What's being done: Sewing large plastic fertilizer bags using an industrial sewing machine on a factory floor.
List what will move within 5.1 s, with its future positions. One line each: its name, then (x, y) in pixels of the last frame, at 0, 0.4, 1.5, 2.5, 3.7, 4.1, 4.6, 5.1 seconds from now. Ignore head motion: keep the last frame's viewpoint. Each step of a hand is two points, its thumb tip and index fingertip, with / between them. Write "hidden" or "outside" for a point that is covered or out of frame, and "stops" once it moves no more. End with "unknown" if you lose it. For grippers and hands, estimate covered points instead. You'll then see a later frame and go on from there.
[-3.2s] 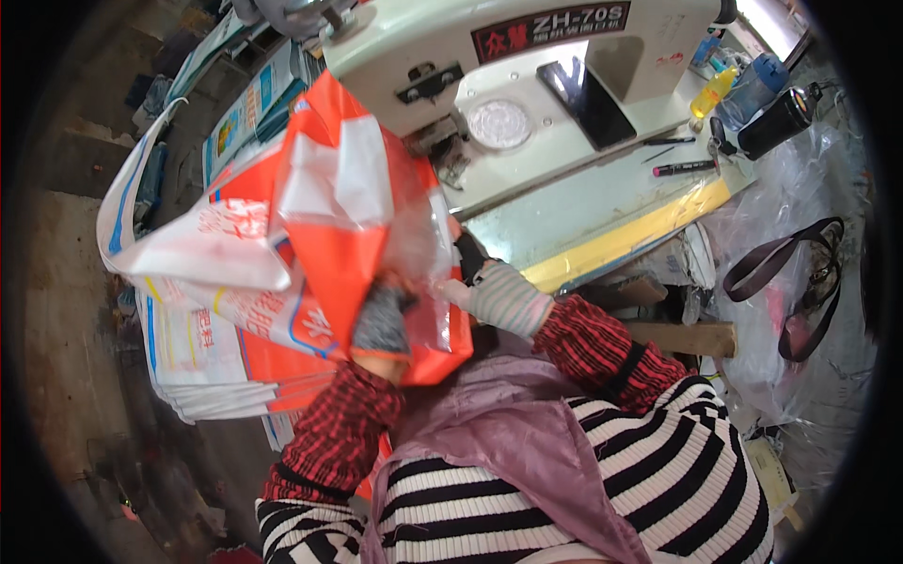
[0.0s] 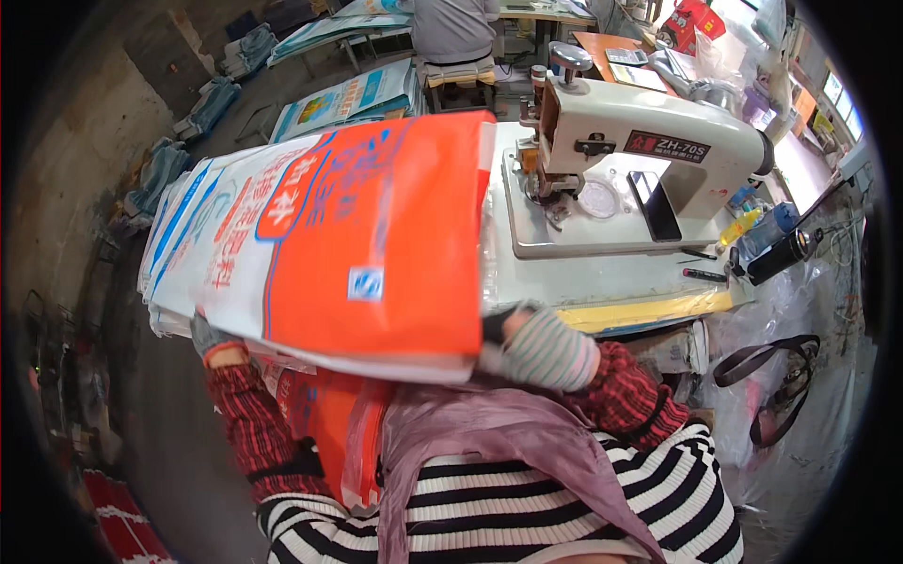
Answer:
orange and white fertilizer bag: (332, 240) (332, 257) (256, 391) (291, 365) stops
orange and white fertilizer bag: (299, 236) (299, 236) (299, 236) (299, 236) (335, 209) (343, 206) (348, 255) (332, 270)
left hand: (196, 297)/(212, 285) (345, 378)/(386, 355) (336, 503)/(329, 502) (255, 347)/(255, 344) (451, 234)/(437, 233) (348, 216)/(354, 230) (307, 348)/(295, 354) (298, 395)/(296, 394)
right hand: (507, 331)/(508, 308) (419, 401)/(397, 363) (400, 381)/(404, 358) (419, 367)/(417, 364) (469, 233)/(471, 244) (484, 282)/(485, 280) (500, 225)/(514, 218) (481, 235)/(487, 228)

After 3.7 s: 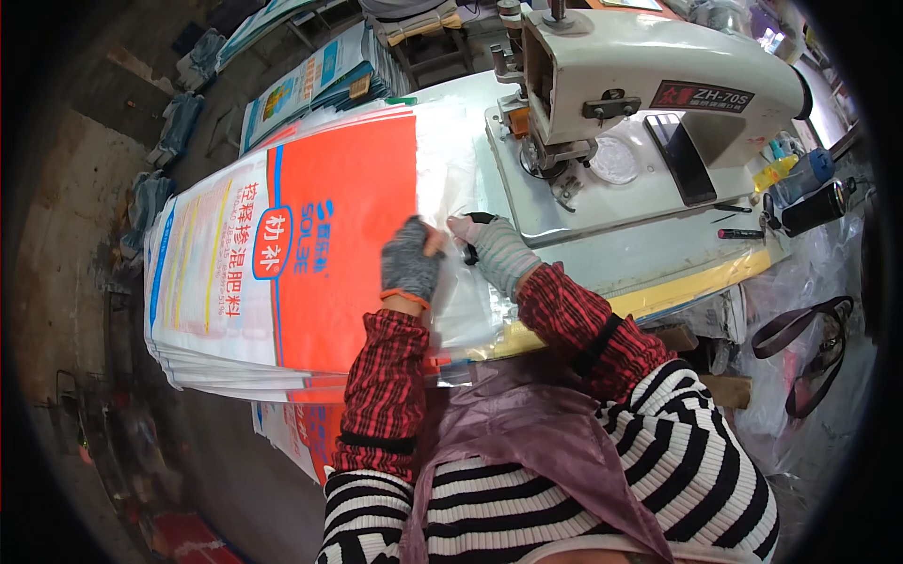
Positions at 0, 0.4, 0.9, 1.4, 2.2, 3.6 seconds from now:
orange and white fertilizer bag: (289, 254) (290, 262) (307, 340) (294, 368) (282, 401) (424, 220)
left hand: (436, 233)/(421, 235) (306, 258)/(319, 268) (303, 426)/(294, 433) (309, 471)/(307, 470) (331, 442)/(323, 438) (509, 191)/(500, 184)
right hand: (457, 231)/(462, 242) (483, 300)/(484, 296) (489, 231)/(506, 214) (467, 249)/(474, 237) (486, 352)/(463, 345) (604, 391)/(605, 388)

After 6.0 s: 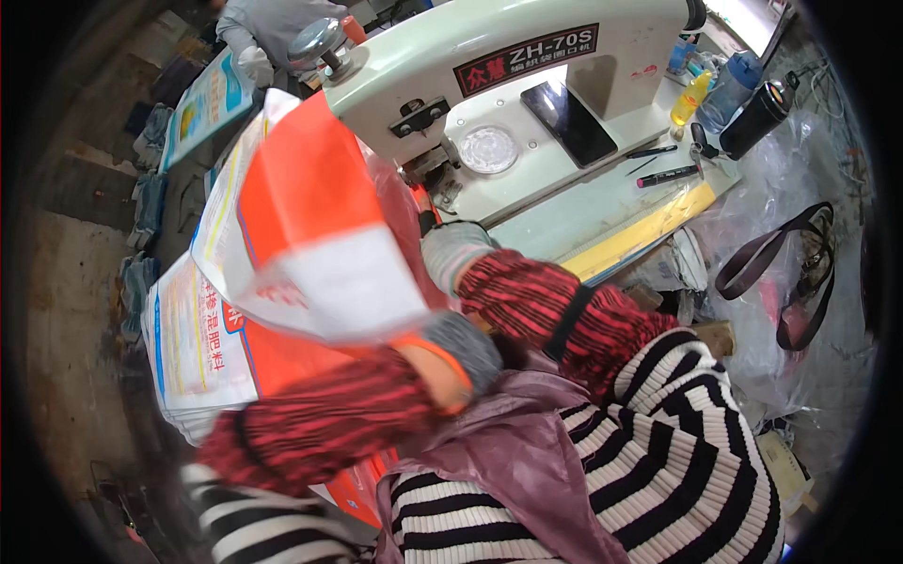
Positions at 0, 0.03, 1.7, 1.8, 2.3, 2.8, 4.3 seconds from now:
orange and white fertilizer bag: (310, 226) (321, 230) (290, 277) (289, 283) (285, 294) (294, 287) (319, 287)
left hand: (480, 373)/(476, 370) (486, 374)/(484, 371) (410, 300)/(398, 274) (413, 330)/(399, 298) (410, 342)/(401, 320) (436, 350)/(436, 325) (507, 410)/(470, 361)
right hand: (445, 264)/(452, 265) (449, 265)/(455, 266) (454, 350)/(466, 332) (462, 360)/(472, 344) (470, 360)/(477, 331) (469, 362)/(465, 331) (464, 319)/(461, 325)

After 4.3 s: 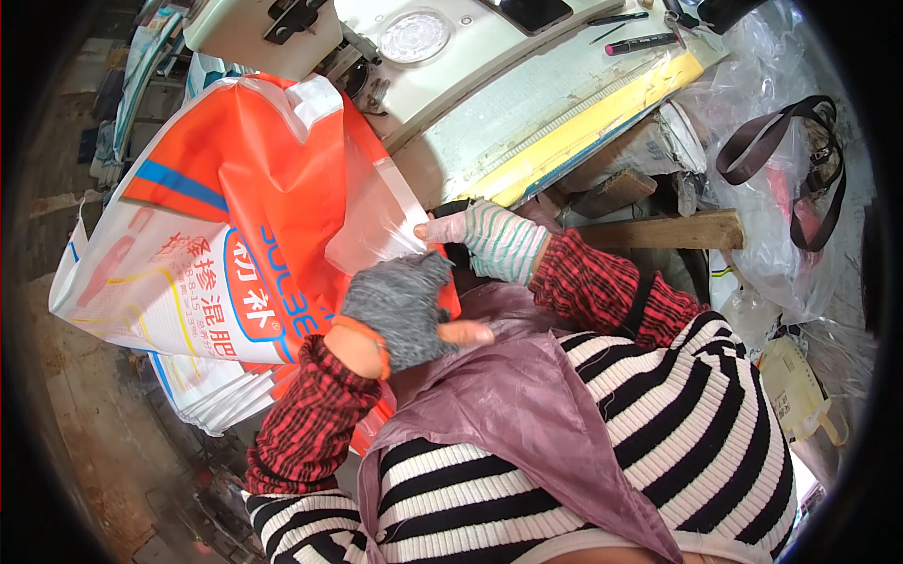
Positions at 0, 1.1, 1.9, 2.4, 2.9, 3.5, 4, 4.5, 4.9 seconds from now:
orange and white fertilizer bag: (247, 233) (259, 251) (203, 211) (172, 203) (145, 267) (176, 321) (197, 335) (214, 350) (224, 334)
left hand: (483, 331)/(433, 277) (492, 351)/(477, 339) (423, 289)/(422, 282) (348, 146)/(348, 144) (257, 308)/(280, 299) (197, 385)/(198, 357) (235, 358)/(239, 348) (252, 393)/(251, 377) (322, 393)/(338, 371)
right hand: (417, 230)/(420, 238) (439, 247)/(451, 241) (410, 182)/(415, 180) (366, 168)/(375, 154) (277, 161)/(286, 143) (334, 355)/(311, 347) (332, 404)/(317, 350) (371, 444)/(365, 424) (376, 426)/(348, 401)

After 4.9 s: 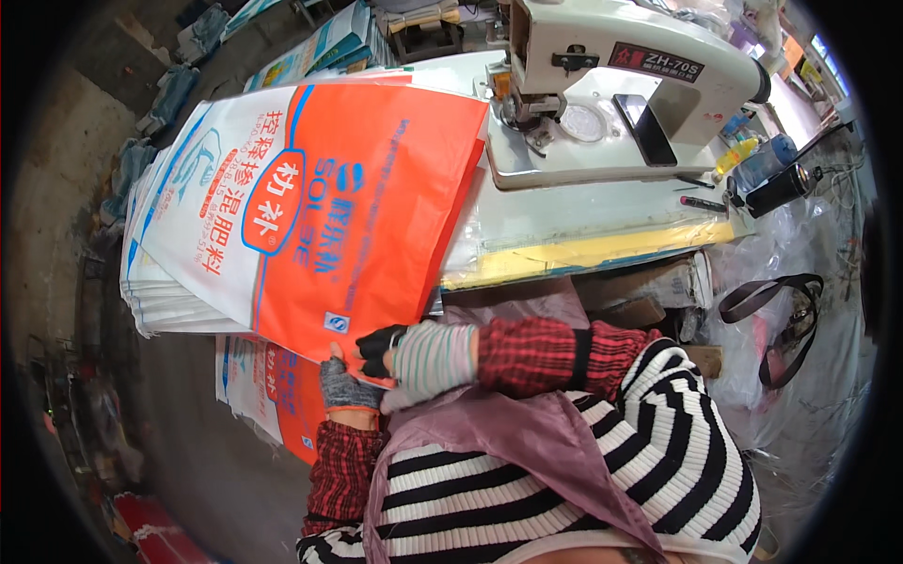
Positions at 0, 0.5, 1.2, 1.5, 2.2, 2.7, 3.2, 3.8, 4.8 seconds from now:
orange and white fertilizer bag: (303, 211) (304, 234) (310, 233) (295, 253) (278, 424) (284, 387) (338, 461) stops
orange and white fertilizer bag: (363, 102) (363, 102) (363, 102) (363, 102) (363, 102) (363, 102) (363, 102) (294, 164) (283, 219)
left hand: (328, 342)/(357, 331) (315, 391)/(327, 404) (312, 394)/(322, 402) (324, 409)/(342, 408) (356, 512)/(351, 512) (344, 449)/(338, 454) (385, 163)/(364, 151) (367, 156)/(355, 162) (244, 336)/(246, 349)
right hand: (394, 391)/(373, 355) (423, 239)/(408, 227) (470, 201)/(484, 194) (494, 258)/(521, 239) (332, 355)/(344, 353) (374, 318)/(377, 325) (412, 338)/(414, 334) (423, 149)/(421, 173) (474, 108)/(498, 86)

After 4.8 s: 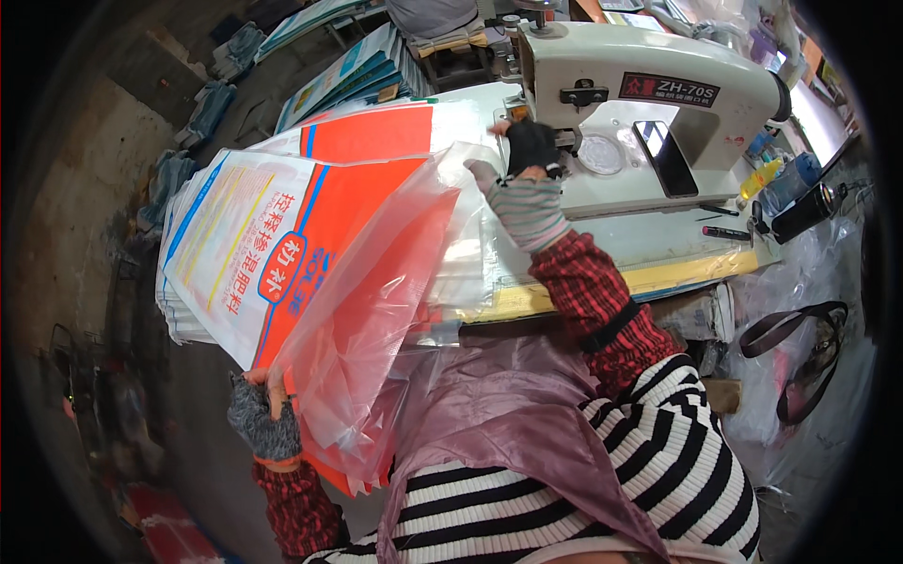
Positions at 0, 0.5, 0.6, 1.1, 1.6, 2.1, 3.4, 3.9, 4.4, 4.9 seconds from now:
orange and white fertilizer bag: (303, 268) (295, 287) (295, 288) (285, 318) (284, 309) (292, 271) (393, 210) (392, 212) (397, 188) (409, 178)
left hand: (270, 368)/(271, 378) (270, 410)/(276, 417) (290, 419)/(288, 423) (416, 364)/(408, 351) (259, 437)/(257, 435) (113, 303)/(131, 295) (429, 350)/(431, 335) (462, 358)/(464, 337) (481, 302)/(466, 300) (517, 277)/(511, 268)
right hand: (475, 158)/(497, 134) (430, 193)/(435, 189) (420, 170)/(418, 154) (397, 284)/(376, 279) (451, 305)/(427, 302) (467, 317)/(455, 308) (532, 254)/(532, 251) (535, 267)/(534, 266) (522, 242)/(523, 245) (530, 269)/(532, 273)

